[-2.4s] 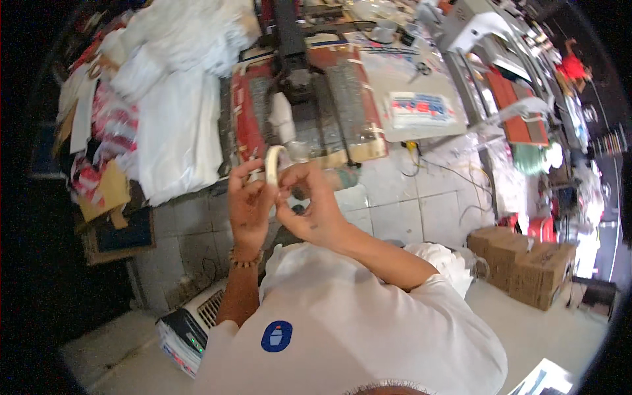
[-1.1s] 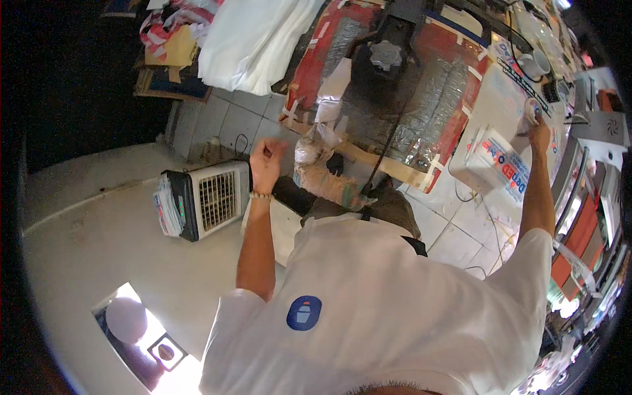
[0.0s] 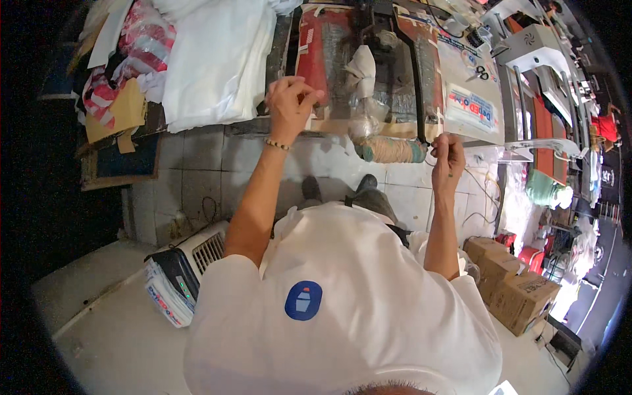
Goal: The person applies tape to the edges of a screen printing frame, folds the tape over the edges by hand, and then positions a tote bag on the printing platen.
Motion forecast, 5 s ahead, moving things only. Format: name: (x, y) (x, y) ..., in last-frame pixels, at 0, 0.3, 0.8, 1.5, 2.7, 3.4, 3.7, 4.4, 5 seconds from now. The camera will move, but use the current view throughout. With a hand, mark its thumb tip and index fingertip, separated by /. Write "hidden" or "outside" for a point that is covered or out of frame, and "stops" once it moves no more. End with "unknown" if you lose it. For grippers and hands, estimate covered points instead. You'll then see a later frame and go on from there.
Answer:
small piece of tape: hidden hidden hidden hidden (320, 137) (323, 144) (324, 155) (347, 168) hidden
left hand: (323, 97)/(311, 92) (326, 104)/(319, 96) (324, 114)/(323, 107) (314, 130)/(316, 128) (316, 130)/(316, 121) (321, 135)/(319, 129) (317, 151)/(315, 146) (331, 133)/(322, 125) (323, 162)/(316, 159)
right hand: (443, 133)/(437, 142) (427, 143)/(424, 147) (374, 160)/(374, 152) (345, 141)/(345, 128) (325, 141)/(326, 139) (328, 149)/(327, 152) (334, 159)/(333, 161) (354, 170)/(358, 166) (419, 191)/(424, 189)

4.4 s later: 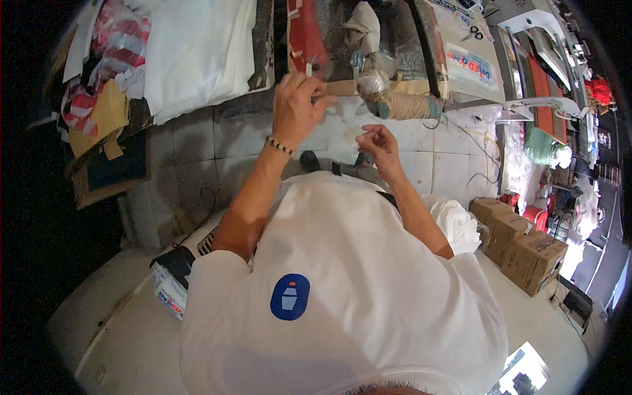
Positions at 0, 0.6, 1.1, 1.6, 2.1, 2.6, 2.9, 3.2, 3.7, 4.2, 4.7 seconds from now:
left hand: (334, 97)/(323, 90) (328, 129)/(320, 128) (298, 170)/(291, 166) (352, 189)/(350, 195) (353, 175)/(347, 182) (352, 157)/(347, 161) (373, 118)/(357, 98) (372, 115)/(355, 94) (350, 98)/(337, 81) (346, 107)/(332, 93) (372, 144)/(362, 135)
right hand: (361, 135)/(364, 131) (425, 153)/(430, 151) (479, 115)/(479, 117) (483, 103)/(486, 102) (484, 96)/(486, 96) (483, 95)/(484, 93) (492, 94)/(492, 95) (502, 88)/(501, 90) (391, 123)/(387, 108) (384, 105)/(379, 86) (392, 145)/(389, 130)

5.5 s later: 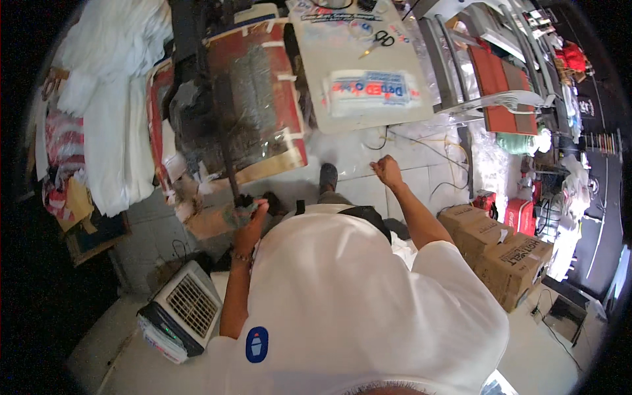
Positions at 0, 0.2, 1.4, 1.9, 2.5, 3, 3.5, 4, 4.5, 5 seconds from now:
roll of masking tape: (360, 28) (360, 28) (360, 28) (360, 28) (359, 29) (339, 121) (322, 173) (287, 220) (245, 242) (269, 233)
strip of masking tape: hidden hidden hidden hidden hidden hidden hidden (303, 199) (260, 224) (282, 216)
left hand: (264, 205)/(264, 202) (265, 205)/(265, 203) (259, 184)/(228, 179) (254, 191)/(230, 186) (296, 214)/(293, 215) (352, 153)/(333, 126) (334, 189)/(329, 181) (297, 221)/(288, 204) (251, 232)/(251, 227) (274, 221)/(276, 219)
right hand: (371, 163)/(376, 163) (404, 158)/(408, 150) (417, 168)/(417, 168) (391, 58)/(390, 53) (363, 35)/(361, 34) (356, 113)/(353, 92) (345, 153)/(341, 143) (310, 190)/(311, 187) (269, 213)/(269, 210) (288, 208)/(292, 204)

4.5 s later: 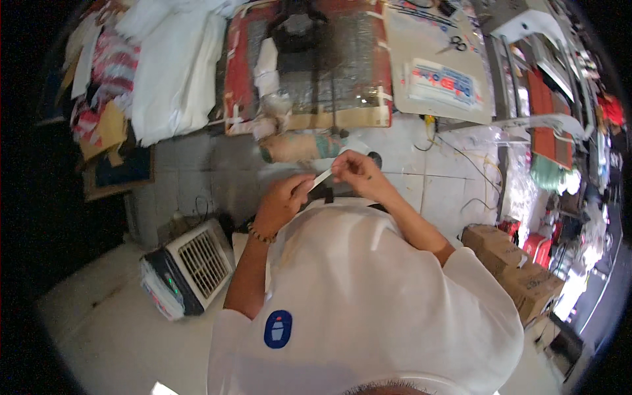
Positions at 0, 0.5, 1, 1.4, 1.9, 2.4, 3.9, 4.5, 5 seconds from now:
roll of masking tape: (305, 190) (332, 185) (402, 153) (459, 128) (430, 37) (414, 34) stops
strip of masking tape: (322, 178) (347, 173) (421, 147) (477, 115) (539, 102) (494, 95) hidden hidden hidden
left hand: (311, 184)/(310, 179) (339, 176)/(338, 176) (409, 151)/(404, 153) (466, 113)/(462, 115) (438, 40)/(433, 33) (460, 55)/(452, 54) (315, 160)/(309, 143) (324, 153)/(323, 122) (314, 136)/(320, 117)
right hand: (335, 167)/(334, 166) (357, 165)/(361, 163) (416, 150)/(431, 141) (475, 113)/(488, 110) (531, 96)/(545, 96) (498, 96)/(503, 89) (329, 161)/(333, 149) (325, 152)/(337, 140) (323, 145)/(334, 134)

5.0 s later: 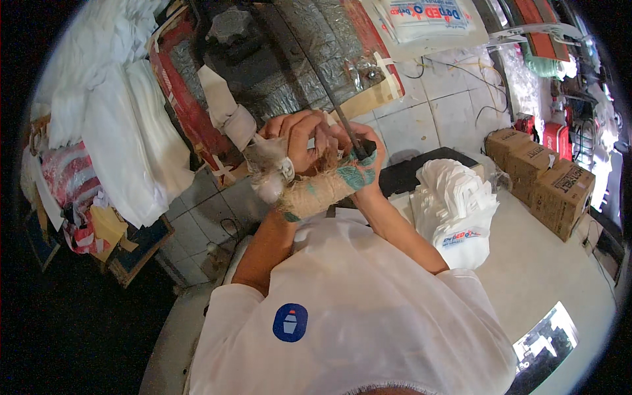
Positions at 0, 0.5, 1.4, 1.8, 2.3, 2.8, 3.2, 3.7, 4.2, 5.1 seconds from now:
left hand: (320, 134)/(320, 113) (322, 128)/(321, 116) (315, 123)/(317, 116) (314, 117)/(315, 111) (313, 111)/(310, 105) (319, 119)/(318, 103) (314, 113)/(312, 96) (336, 131)/(322, 99) (314, 113)/(310, 85) (326, 132)/(320, 102)
right hand: (337, 144)/(343, 123) (335, 138)/(339, 123) (332, 126)/(346, 134) (333, 122)/(347, 133) (331, 125)/(340, 132) (347, 126)/(341, 131) (323, 138)/(332, 123) (320, 133)/(329, 121) (340, 134)/(347, 125) (338, 155)/(333, 143)

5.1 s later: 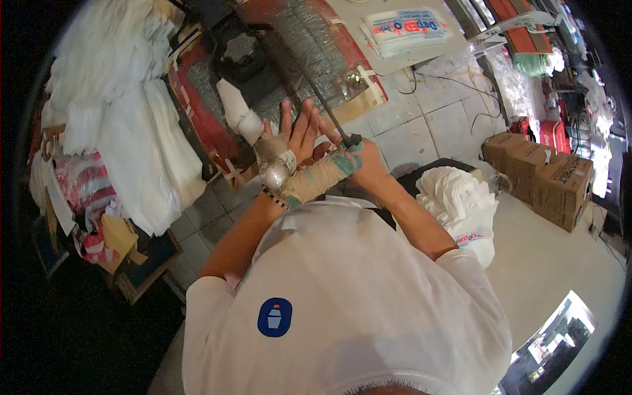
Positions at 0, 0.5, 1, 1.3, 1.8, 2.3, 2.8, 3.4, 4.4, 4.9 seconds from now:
heat press upper platen with wrapped handle: (272, 77) (272, 77) (272, 77) (272, 77) (272, 77) (272, 77) (272, 77) (272, 77) (238, 88) (242, 66)
left hand: (324, 140)/(317, 113) (315, 192)/(314, 176) (324, 175)/(324, 158) (329, 150)/(328, 129) (315, 185)/(308, 168) (297, 175)/(280, 163) (268, 180)/(265, 182) (243, 108)/(230, 107) (139, 53)/(151, 55) (132, 210)/(162, 220)
right hand: (336, 162)/(331, 151) (342, 138)/(340, 122) (328, 142)/(330, 120) (335, 136)/(343, 133) (346, 154)/(352, 147) (357, 164)/(359, 159) (331, 164)/(330, 158) (321, 206)/(312, 201) (194, 299)/(241, 153) unknown

